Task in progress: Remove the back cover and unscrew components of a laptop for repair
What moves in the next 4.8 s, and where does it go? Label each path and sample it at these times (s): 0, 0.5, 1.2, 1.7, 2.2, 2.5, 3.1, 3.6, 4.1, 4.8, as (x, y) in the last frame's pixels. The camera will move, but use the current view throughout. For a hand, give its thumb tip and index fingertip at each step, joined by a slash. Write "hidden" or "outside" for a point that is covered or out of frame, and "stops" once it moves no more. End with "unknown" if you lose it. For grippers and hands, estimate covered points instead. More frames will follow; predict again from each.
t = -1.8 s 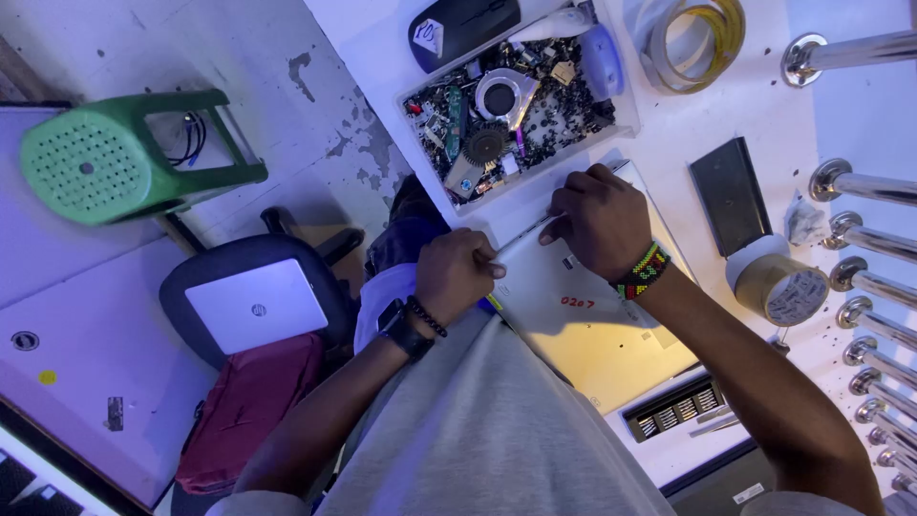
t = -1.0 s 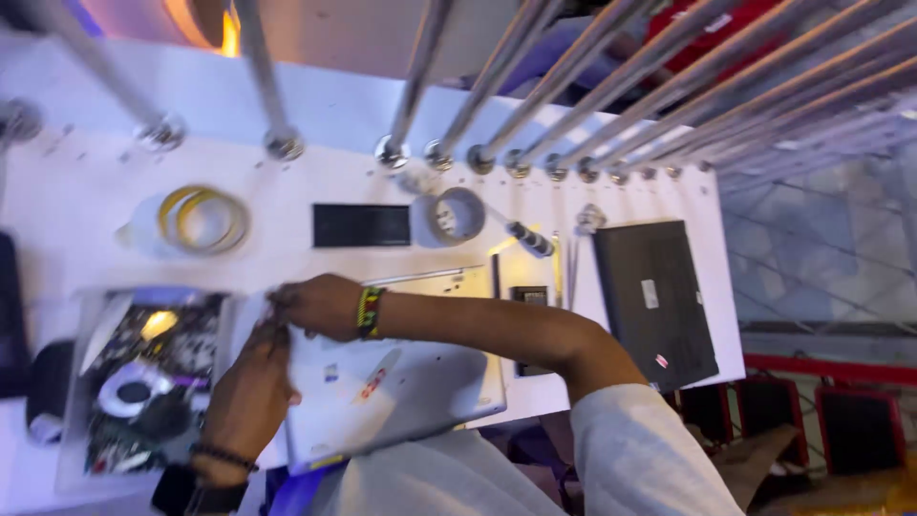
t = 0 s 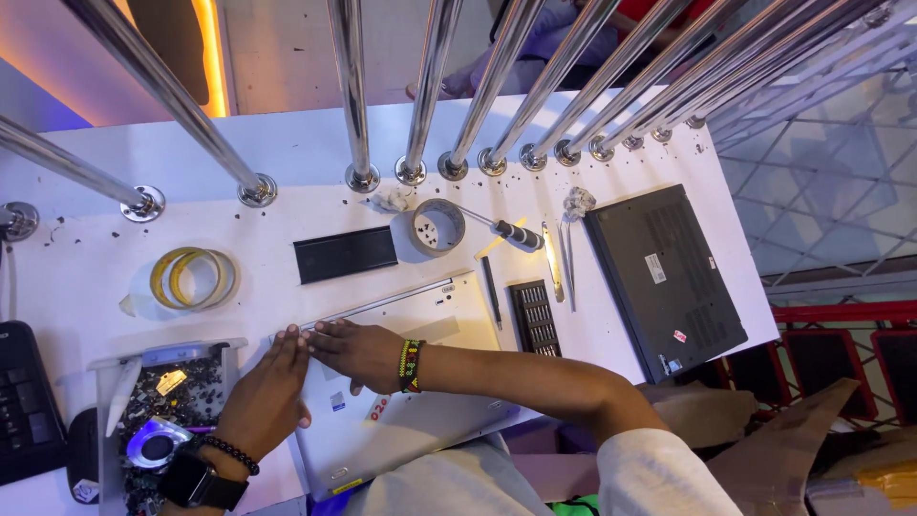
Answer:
silver laptop with 0207 label: (401, 384) (401, 381) (397, 371) (396, 373) (399, 372) (391, 371) (393, 371) (393, 363) stops
left hand: (298, 402)/(305, 338) (349, 395)/(316, 331) (349, 408)/(352, 321) (366, 426)/(375, 331) (391, 397)/(378, 331) (418, 369)/(414, 317) (438, 338)/(457, 301) (440, 405)/(463, 327) (439, 402)/(474, 332) (398, 458)/(400, 427)
right hand: (357, 389)/(306, 344) (394, 368)/(379, 317) (463, 373)/(436, 302) (469, 377)/(395, 325) (465, 380)/(394, 325) (472, 365)/(467, 285) (476, 366)/(463, 288) (483, 391)/(479, 341) (492, 415)/(481, 355) (496, 411)/(495, 395)

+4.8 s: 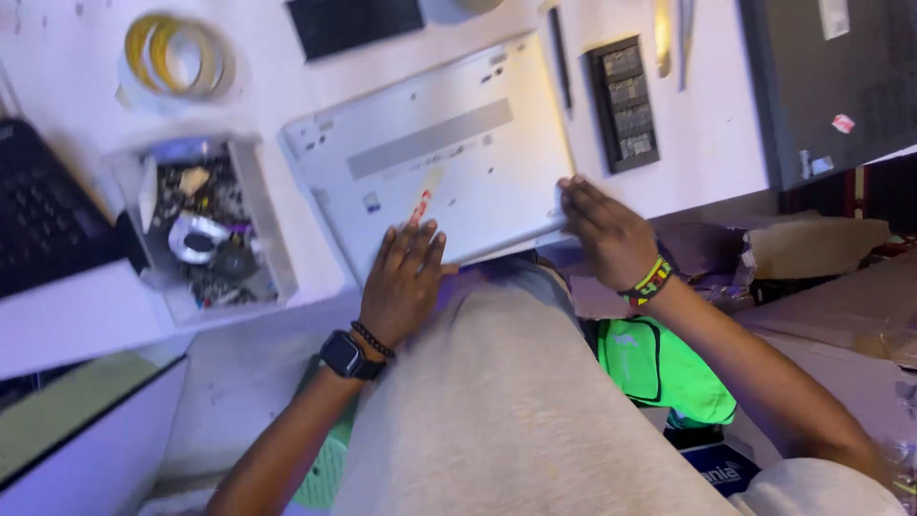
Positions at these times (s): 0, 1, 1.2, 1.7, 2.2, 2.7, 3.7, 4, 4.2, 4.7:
silver laptop with 0207 label: (437, 165) (433, 187) (433, 179) (431, 225) (429, 266) (424, 214) (453, 179) (446, 177) (466, 178) (409, 213)
left hand: (444, 269)/(445, 237) (413, 285)/(423, 269) (418, 286)/(427, 269) (417, 330)/(426, 312) (369, 347)/(377, 340) (461, 235)/(474, 192) (571, 169)/(584, 137) (569, 185)/(571, 153) (360, 259)/(325, 230) (316, 254)/(297, 242)
right hand: (560, 222)/(559, 204) (466, 269)/(458, 257) (463, 266)/(460, 261) (497, 272)/(487, 259) (546, 256)/(569, 213) (549, 205)/(565, 159) (620, 158)/(632, 122) (614, 173)/(625, 141) (634, 162)/(642, 137) (449, 294)/(457, 199)

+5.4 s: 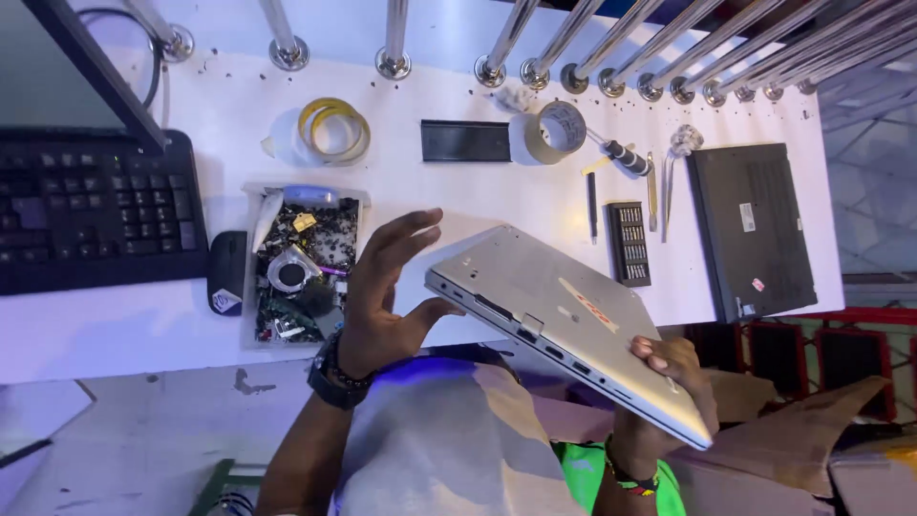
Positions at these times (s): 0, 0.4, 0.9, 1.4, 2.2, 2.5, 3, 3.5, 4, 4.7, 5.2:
silver laptop with 0207 label: (566, 322) (596, 320) (608, 304) (643, 289) (634, 282) (634, 286) (640, 293) (657, 283) (638, 275) (647, 266) (653, 271)
left hand: (464, 308)/(433, 233) (522, 309)/(527, 292) (483, 336)/(542, 296) (602, 369)/(585, 319) (604, 344)/(586, 322) (611, 370)/(589, 309) (612, 355)/(601, 329) (615, 339)/(618, 305) (639, 316)/(661, 299) (639, 293)/(665, 292) (711, 308)/(709, 299)
right hand: (660, 363)/(654, 365) (686, 376)/(673, 368) (661, 411)/(735, 377) (646, 361)/(645, 338) (669, 345)/(630, 326) (644, 354)/(635, 325) (648, 364)/(628, 331) (693, 348)/(683, 317) (691, 346)/(680, 315) (707, 345)/(725, 314) (736, 356)/(717, 326)

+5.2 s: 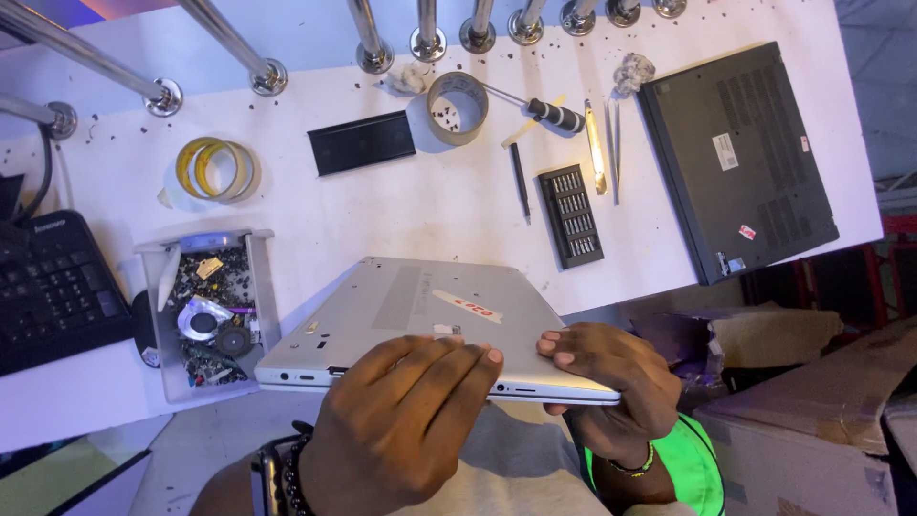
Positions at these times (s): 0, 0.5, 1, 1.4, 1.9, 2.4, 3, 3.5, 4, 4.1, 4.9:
silver laptop with 0207 label: (441, 322) (445, 341) (437, 354) (440, 353) (470, 344) (463, 345) (453, 357) (454, 364) (446, 358) (445, 364) (465, 356)
left hand: (475, 377)/(496, 355) (371, 412)/(359, 364) (321, 417)/(335, 417) (333, 383)/(333, 376) (340, 405)/(348, 382) (369, 381)/(372, 358) (358, 387)/(366, 370) (372, 364)/(382, 356) (374, 366)/(387, 349) (371, 367)/(386, 334) (385, 330)/(395, 307)
right hand: (550, 412)/(558, 363) (580, 394)/(588, 366) (594, 394)/(608, 354) (595, 400)/(611, 361) (642, 333)/(579, 313) (570, 352)/(563, 343) (530, 349)/(519, 338) (527, 359)/(516, 341) (522, 344)/(482, 340) (547, 358)/(479, 345) (508, 304)/(487, 297)

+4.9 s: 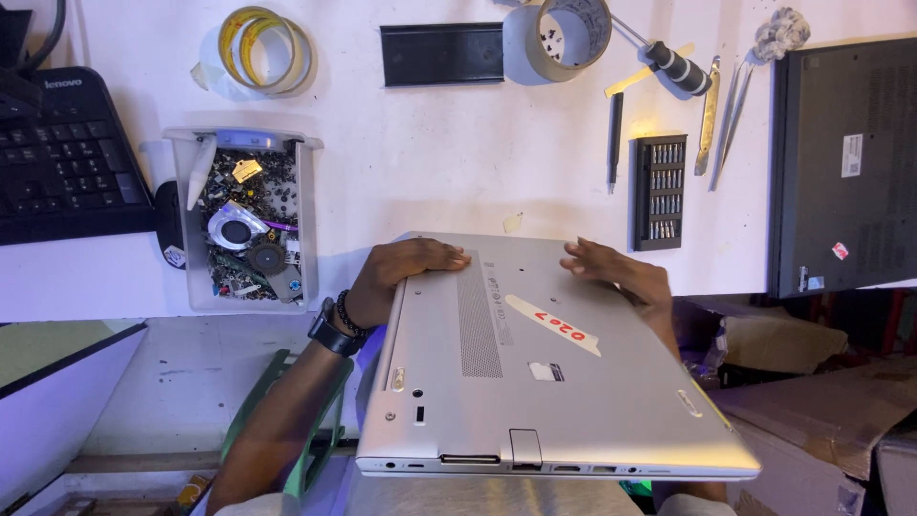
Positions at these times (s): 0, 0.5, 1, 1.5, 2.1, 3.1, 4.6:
silver laptop with 0207 label: (533, 341) (536, 346) (525, 364) (504, 295) (501, 303) (460, 371) (557, 280)
left hand: (448, 292)/(461, 268) (449, 296)/(461, 268) (442, 316)/(457, 267) (381, 137)/outside (367, 340)/(366, 260) (364, 431)/(366, 376) (413, 305)/(323, 175)
right hand: (599, 298)/(569, 282) (563, 280)/(547, 257) (582, 298)/(557, 261) (703, 210)/(664, 181) (642, 275)/(597, 325) (501, 405)/(528, 318) (637, 344)/(631, 371)

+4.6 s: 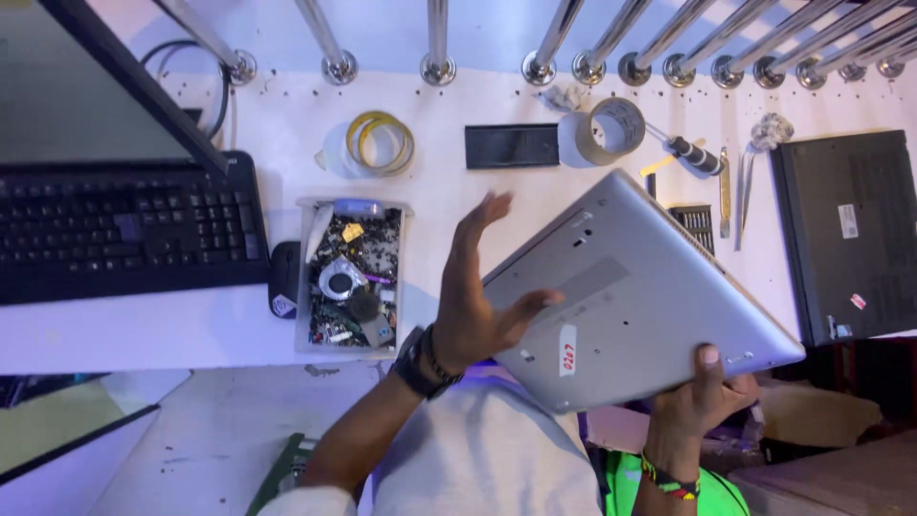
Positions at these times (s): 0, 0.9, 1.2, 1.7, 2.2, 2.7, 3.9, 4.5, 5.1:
silver laptop with 0207 label: (630, 301) (549, 313) (525, 294) (514, 272) (545, 247) (525, 260) (536, 254) (530, 255) (518, 256)
slim black precision screwdriver: (651, 185) (651, 185) (651, 185) (651, 185) (664, 211) (643, 210) stops
screwdriver with black and grey grip: (691, 153) (691, 153) (691, 153) (691, 153) (691, 153) (691, 153) (844, 183) (524, 153) (458, 143)
left hand: (556, 296)/(490, 201) (441, 366)/(425, 388) (423, 344)/(446, 383) (428, 347)/(460, 378) (585, 276)/(579, 272) (617, 202)/(617, 198) (503, 270)/(495, 246) (542, 293)/(516, 242) (536, 289)/(514, 244)
right hand: (711, 350)/(705, 381) (620, 367)/(623, 360) (596, 344)/(580, 351) (679, 245)/(682, 235) (661, 226)/(663, 213) (702, 209)/(712, 215) (879, 198)/(840, 161) (516, 162)/(539, 108) (443, 150)/(449, 106)

